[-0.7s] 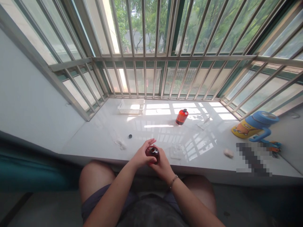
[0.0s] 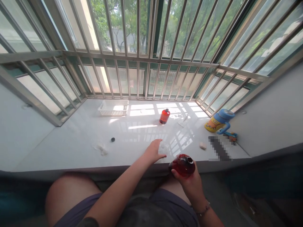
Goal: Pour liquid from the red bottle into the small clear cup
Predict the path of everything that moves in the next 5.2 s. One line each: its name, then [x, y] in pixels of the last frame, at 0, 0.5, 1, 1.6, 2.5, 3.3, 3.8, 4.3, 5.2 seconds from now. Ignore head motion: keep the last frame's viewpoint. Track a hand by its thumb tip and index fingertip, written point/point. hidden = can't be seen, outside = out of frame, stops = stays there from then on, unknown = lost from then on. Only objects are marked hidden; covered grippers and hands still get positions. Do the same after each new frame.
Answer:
red plastic bottle: [183, 166] [174, 162] [160, 155] [158, 154] [159, 151] [159, 150] [159, 150] [159, 149] [160, 147]
small clear square container: [164, 150] [150, 152] [140, 164] stops
left hand: [166, 158]/[163, 141] [152, 159]/[148, 144] [146, 174]/[140, 152] stops
right hand: [173, 170]/[183, 158] [166, 167]/[175, 153] [159, 157]/[159, 145] [163, 153]/[157, 144] [162, 151]/[155, 144] [162, 151]/[155, 144] [162, 150]/[155, 143] stops

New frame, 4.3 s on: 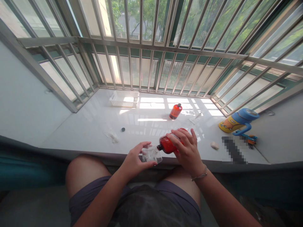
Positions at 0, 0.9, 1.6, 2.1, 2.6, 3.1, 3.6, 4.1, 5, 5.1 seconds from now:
red plastic bottle: [171, 143] [172, 141] [173, 140] [172, 139] [172, 139] [173, 138] [173, 137] stops
right hand: [173, 143]/[167, 136] [174, 142]/[168, 135] [175, 141]/[168, 135] [173, 140]/[167, 134] [172, 139]/[167, 133] [173, 138]/[167, 133] stops

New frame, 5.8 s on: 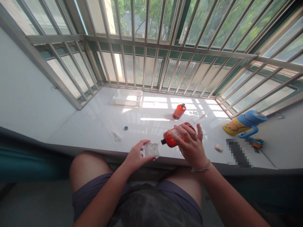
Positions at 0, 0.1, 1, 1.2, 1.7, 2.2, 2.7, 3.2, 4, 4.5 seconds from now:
red plastic bottle: [178, 136] [177, 136] [177, 135] [176, 134] [175, 134] [173, 132] [171, 131] [170, 130] [166, 135] hidden
small clear square container: [151, 151] [151, 150] [151, 150] [151, 150] [151, 150] [151, 150] [151, 149] [151, 149] [151, 148] [139, 134]
left hand: [155, 158]/[150, 142] [155, 158]/[150, 142] [154, 158]/[150, 142] [155, 157]/[150, 142] [155, 157]/[150, 142] [154, 157]/[150, 142] [154, 156]/[150, 141] [154, 156]/[149, 141] [154, 156]/[149, 140] [140, 139]/[136, 128]
right hand: [179, 137]/[169, 132] [178, 137]/[169, 133] [177, 136]/[168, 132] [177, 137]/[167, 132] [177, 135]/[166, 132] [174, 134]/[164, 131] [173, 132]/[162, 130] [171, 132]/[161, 131] [168, 136]/[158, 133] unknown

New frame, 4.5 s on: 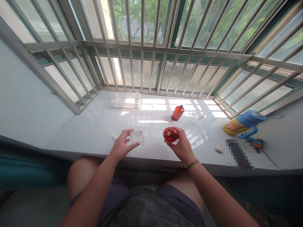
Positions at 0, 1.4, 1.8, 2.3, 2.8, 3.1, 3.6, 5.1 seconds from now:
small black cap: hidden [124, 131] [125, 131] [138, 130] [142, 134] stops
left hand: [138, 143]/[134, 131] [124, 131]/[125, 127] [125, 133]/[127, 132] [137, 132]/[139, 130] [141, 137]/[144, 135] [144, 137]/[142, 135] [146, 136]/[143, 133] [148, 141]/[144, 135]

